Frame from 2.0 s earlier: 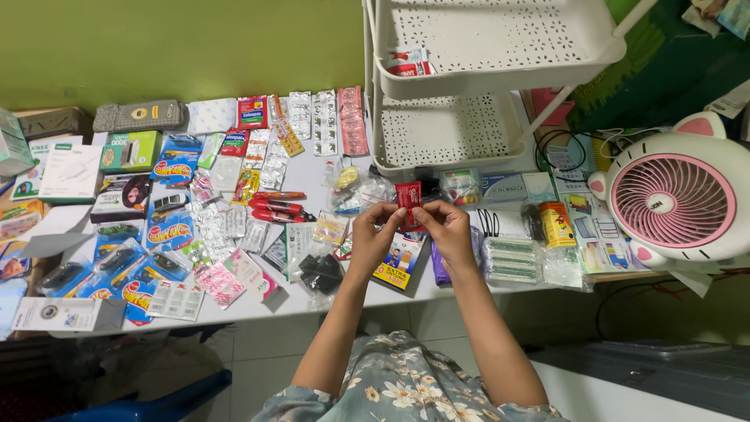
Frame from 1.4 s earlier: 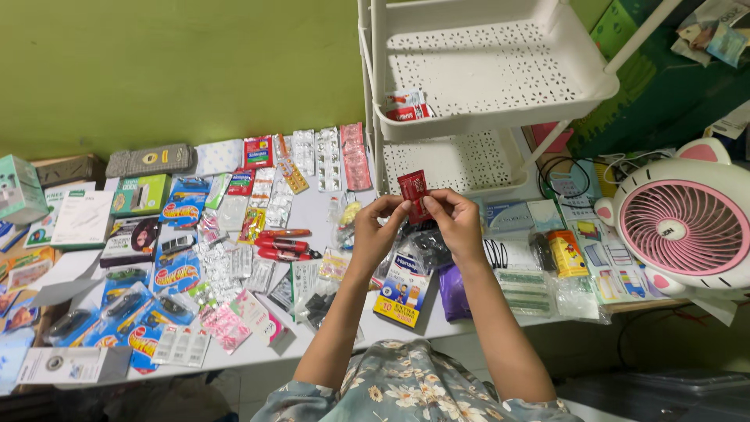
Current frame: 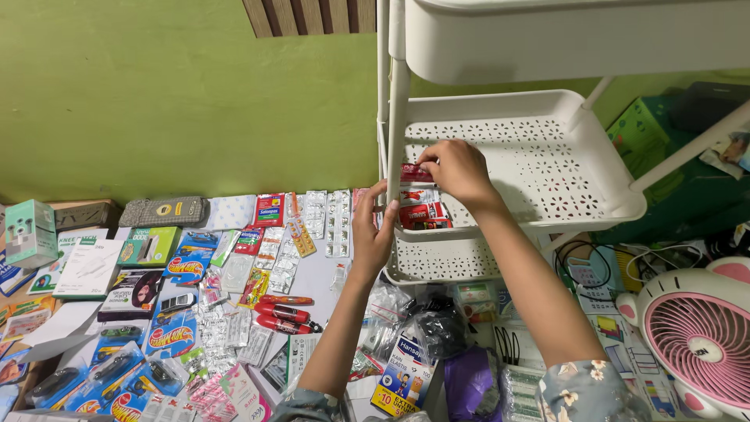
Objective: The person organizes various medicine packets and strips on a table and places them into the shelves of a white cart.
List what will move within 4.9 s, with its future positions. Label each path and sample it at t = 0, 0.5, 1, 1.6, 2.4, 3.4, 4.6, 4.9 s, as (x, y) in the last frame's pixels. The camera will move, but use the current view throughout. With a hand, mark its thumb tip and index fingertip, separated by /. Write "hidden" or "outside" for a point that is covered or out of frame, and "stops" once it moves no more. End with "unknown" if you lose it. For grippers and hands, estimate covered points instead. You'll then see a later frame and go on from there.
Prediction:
left hand: (395, 200)/(390, 184) (396, 202)/(390, 187) (398, 202)/(392, 191) (400, 211)/(389, 187) (376, 280)/(372, 263) (345, 313)/(344, 302) (323, 282)/(325, 278) (328, 275)/(330, 268)
right hand: (425, 166)/(420, 163) (421, 168)/(414, 167) (425, 168)/(428, 154) (432, 165)/(435, 160) (431, 272)/(435, 258) (395, 325)/(396, 314) (336, 286)/(339, 276) (338, 278)/(342, 271)

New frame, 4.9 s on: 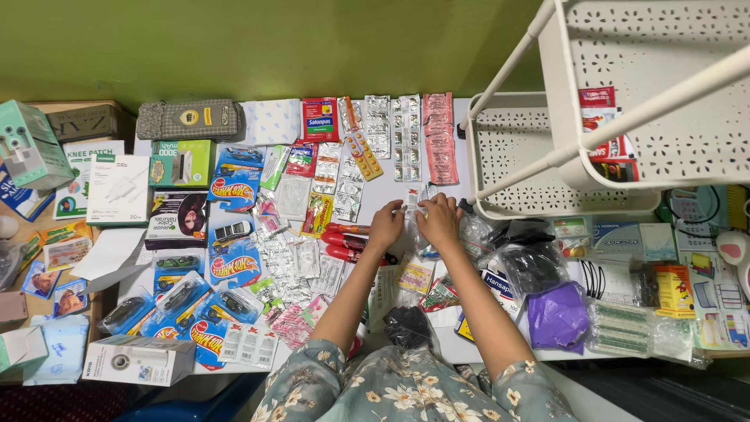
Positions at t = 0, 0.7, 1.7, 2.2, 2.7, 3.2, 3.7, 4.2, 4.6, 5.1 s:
small silver sachet: (412, 199) (408, 201) (427, 205) (483, 226) (606, 241) (729, 177) (663, 81) (607, 73) (604, 77) (610, 75)
left hand: (402, 211)/(400, 202) (405, 207)/(401, 207) (415, 213)/(413, 212) (470, 233)/(467, 230) (582, 250)/(580, 237) (666, 199)/(659, 154) (623, 149)/(617, 115) (627, 154)/(621, 122) stops
right hand: (417, 215)/(420, 207) (413, 217)/(413, 210) (429, 214)/(433, 213) (481, 231)/(485, 230) (605, 243)/(604, 238) (733, 181)/(741, 169) (666, 69)/(662, 63) (599, 61)/(595, 61) (594, 74)/(586, 62) (605, 74)/(590, 66)

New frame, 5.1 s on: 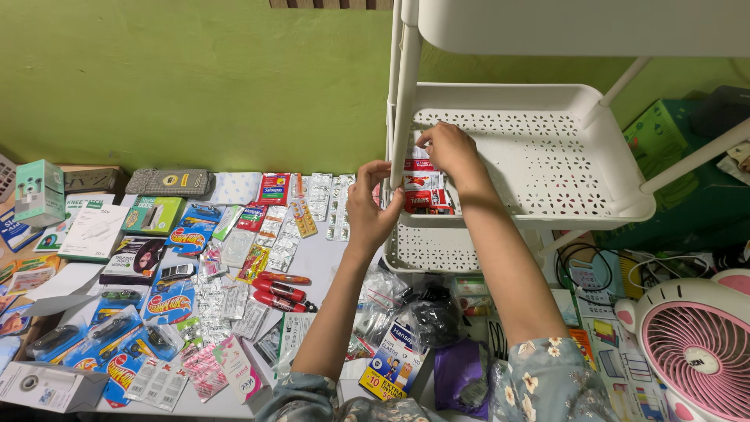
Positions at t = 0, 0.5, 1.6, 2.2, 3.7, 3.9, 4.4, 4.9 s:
left hand: (399, 189)/(386, 166) (404, 192)/(389, 170) (384, 263)/(366, 234) (303, 313)/(286, 288) (97, 366)/(88, 346) (101, 345)/(95, 329) (122, 320)/(122, 306) (135, 330)/(139, 328)
right hand: (430, 150)/(420, 145) (421, 137)/(419, 130) (397, 247)/(396, 238) (317, 300)/(314, 292) (146, 325)/(144, 320) (152, 308)/(151, 302) (165, 314)/(167, 307) (178, 345)/(182, 336)

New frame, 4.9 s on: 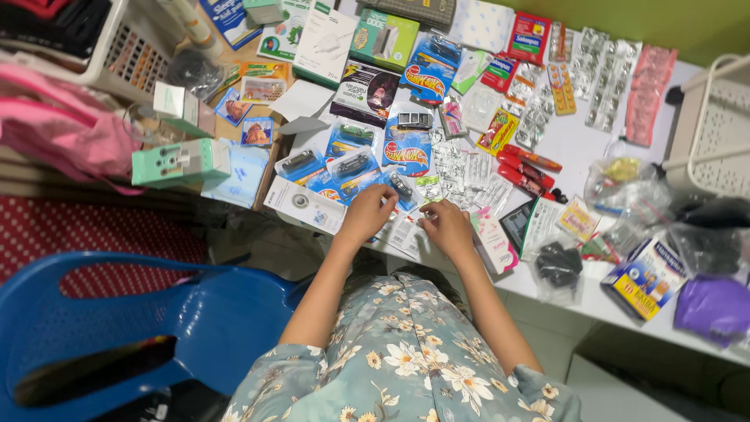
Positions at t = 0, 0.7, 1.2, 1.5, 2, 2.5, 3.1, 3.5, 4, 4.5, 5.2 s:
strip of three silver-white sachets: (401, 232) (396, 232) (394, 230) (393, 233) (392, 238) (402, 234) (459, 242) (525, 309) (618, 404) outside outside
left hand: (395, 200)/(393, 197) (387, 227)/(381, 217) (385, 225)/(380, 214) (385, 224)/(382, 208) (382, 224)/(385, 210) (395, 224)/(396, 214) (435, 228)/(432, 219) (504, 286)/(503, 281) (620, 375)/(603, 376) (696, 398)/(682, 397) outside
right hand: (422, 223)/(423, 214) (407, 251)/(419, 221) (404, 250)/(418, 222) (403, 251)/(413, 223) (401, 252)/(411, 223) (413, 242)/(425, 231) (472, 257)/(480, 246) (546, 315)/(552, 303) (628, 408)/(627, 390) outside/(702, 421) outside

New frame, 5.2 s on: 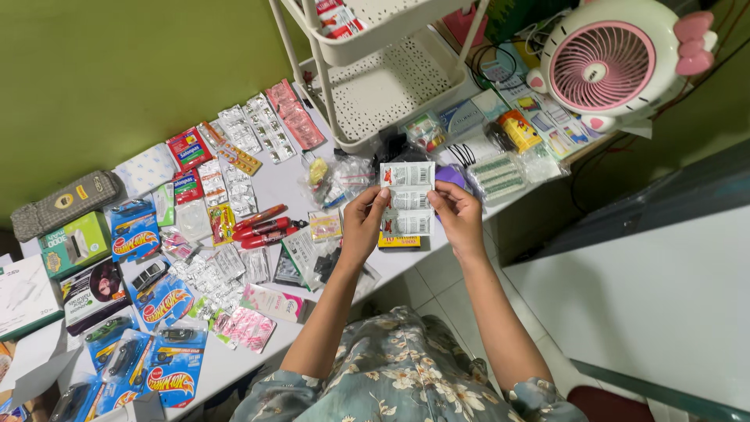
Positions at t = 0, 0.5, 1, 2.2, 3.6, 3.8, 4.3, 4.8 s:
strip of three silver-white sachets: (407, 199) (401, 122) (385, 22) outside (309, 7) (310, 7) outside outside
left hand: (385, 193)/(394, 194) (374, 127)/(380, 120) (367, 43)/(352, 21) outside (298, 10)/outside (298, 13)/outside outside (298, 21)/outside
right hand: (430, 195)/(428, 185) (425, 108)/(421, 104) (406, 5)/(401, 0) outside (333, 10)/outside (338, 11)/outside outside outside

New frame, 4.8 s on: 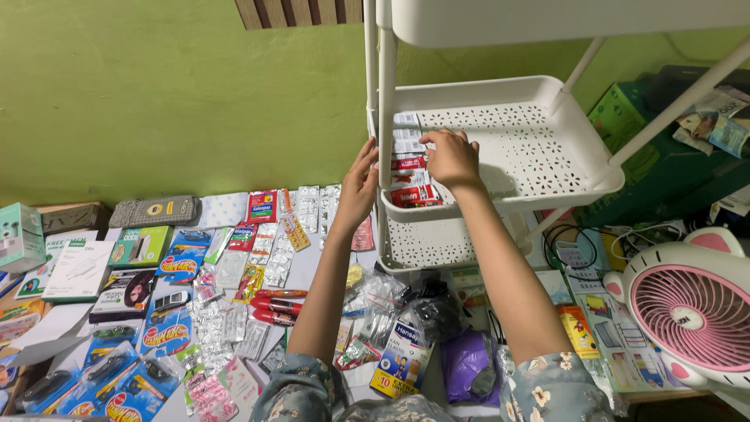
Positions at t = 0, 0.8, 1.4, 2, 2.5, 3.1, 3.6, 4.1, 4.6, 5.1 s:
long silver foil pill strip: (329, 211) (329, 211) (329, 211) (329, 211) (329, 211) (329, 211) (326, 216) (326, 219) (330, 233) (325, 233)
left hand: (375, 166)/(382, 145) (368, 224)/(369, 199) (310, 287)/(315, 265) (288, 329)/(296, 313) (295, 311)/(300, 297) (314, 275)/(313, 263) (324, 252)/(318, 241) (324, 246)/(316, 237) (315, 255)/(316, 249) (309, 268)/(309, 259)
right hand: (430, 154)/(422, 143) (419, 203)/(421, 190) (369, 281)/(371, 265) (350, 334)/(352, 320) (348, 316)/(348, 304) (338, 279)/(342, 266) (333, 251)/(340, 243) (337, 248)/(342, 240) (342, 259)/(348, 246) (343, 265)/(346, 258)

